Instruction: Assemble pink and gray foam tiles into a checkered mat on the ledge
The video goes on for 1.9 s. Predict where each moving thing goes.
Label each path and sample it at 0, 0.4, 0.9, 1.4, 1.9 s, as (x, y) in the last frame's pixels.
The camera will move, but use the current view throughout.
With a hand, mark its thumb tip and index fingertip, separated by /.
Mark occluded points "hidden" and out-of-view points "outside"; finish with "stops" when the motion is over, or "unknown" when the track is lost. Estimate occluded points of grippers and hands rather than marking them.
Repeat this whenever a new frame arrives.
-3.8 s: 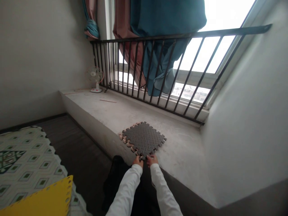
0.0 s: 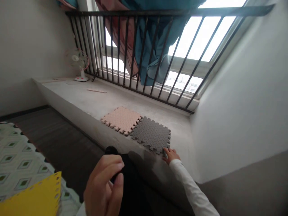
gray foam tile: (152, 134) (171, 147) (172, 147) stops
right hand: (165, 159)/(163, 149) (179, 175)/(178, 161) (182, 174)/(180, 162) (184, 174)/(186, 166) (180, 169)/(181, 158)

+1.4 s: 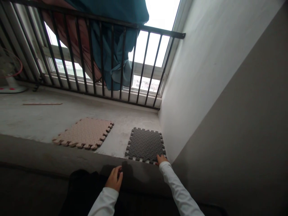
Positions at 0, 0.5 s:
right hand: (157, 164)/(157, 157) (154, 161)/(153, 151)

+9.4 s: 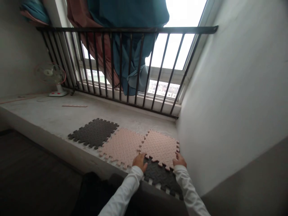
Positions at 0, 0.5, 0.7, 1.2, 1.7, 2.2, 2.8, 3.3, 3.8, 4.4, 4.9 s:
pink foam tile: (159, 148) (159, 143) (160, 140) (164, 135) stops
gray foam tile: (94, 133) (94, 133) (94, 133) (94, 133) (94, 133) (94, 133) (94, 133) (94, 133) (94, 133) (96, 131) (110, 119)
left hand: (146, 164)/(146, 154) (133, 167)/(130, 158) (136, 166)/(131, 156) (137, 167)/(132, 156) (137, 167)/(132, 156) (137, 166)/(132, 156) (137, 166)/(132, 156) (137, 166)/(132, 156) (137, 167)/(132, 156) (98, 144)/(102, 144) (118, 125)/(119, 123)

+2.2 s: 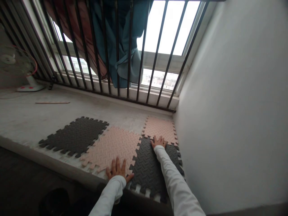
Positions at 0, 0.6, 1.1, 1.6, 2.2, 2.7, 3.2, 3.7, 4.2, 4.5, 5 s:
gray foam tile: (76, 136) (76, 136) (76, 136) (76, 136) (78, 134) (96, 118) (128, 120) (131, 121) stops
left hand: (131, 173)/(124, 160) (131, 173)/(124, 160) (131, 173)/(124, 160) (131, 175)/(125, 160) (81, 151)/(87, 149) (106, 125)/(108, 122) (138, 130)/(142, 129) (142, 132)/(144, 130) (143, 135)/(145, 129) (145, 136)/(145, 131) (132, 131)/(124, 126)
right hand: (150, 140)/(155, 136) (142, 140)/(145, 136) (160, 142)/(168, 140) (158, 140)/(163, 136) stops

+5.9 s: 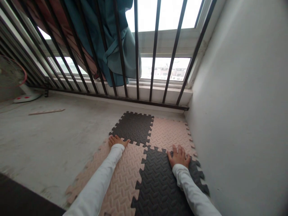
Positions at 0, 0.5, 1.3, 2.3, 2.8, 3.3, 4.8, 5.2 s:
left hand: (127, 140)/(114, 136) (141, 135)/(137, 128) (157, 123)/(155, 121) (153, 147)/(153, 142) (119, 142)/(120, 137) (127, 206)/(124, 180) outside/(119, 204) (111, 212)/(114, 204)
right hand: (169, 152)/(174, 146) (169, 152)/(174, 146) (168, 152)/(173, 146) (169, 152)/(174, 145) (169, 151)/(173, 145) (168, 150)/(170, 144) (180, 213)/(181, 192) (172, 200)/(175, 182)

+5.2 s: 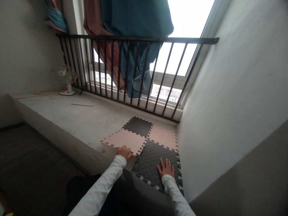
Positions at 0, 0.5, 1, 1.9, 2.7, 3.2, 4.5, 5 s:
pink foam tile: (125, 142) (116, 122) (106, 101) (138, 126) (103, 118) (101, 137) (105, 136) (105, 136)
pink foam tile: (163, 136) (163, 136) (163, 136) (163, 136) (163, 136) (163, 136) (163, 132) (109, 128)
gray foam tile: (138, 126) (138, 126) (138, 126) (137, 129) (102, 122) (100, 141) hidden hidden
right hand: (158, 165)/(161, 158) (157, 166)/(161, 159) (162, 158)/(166, 154) stops

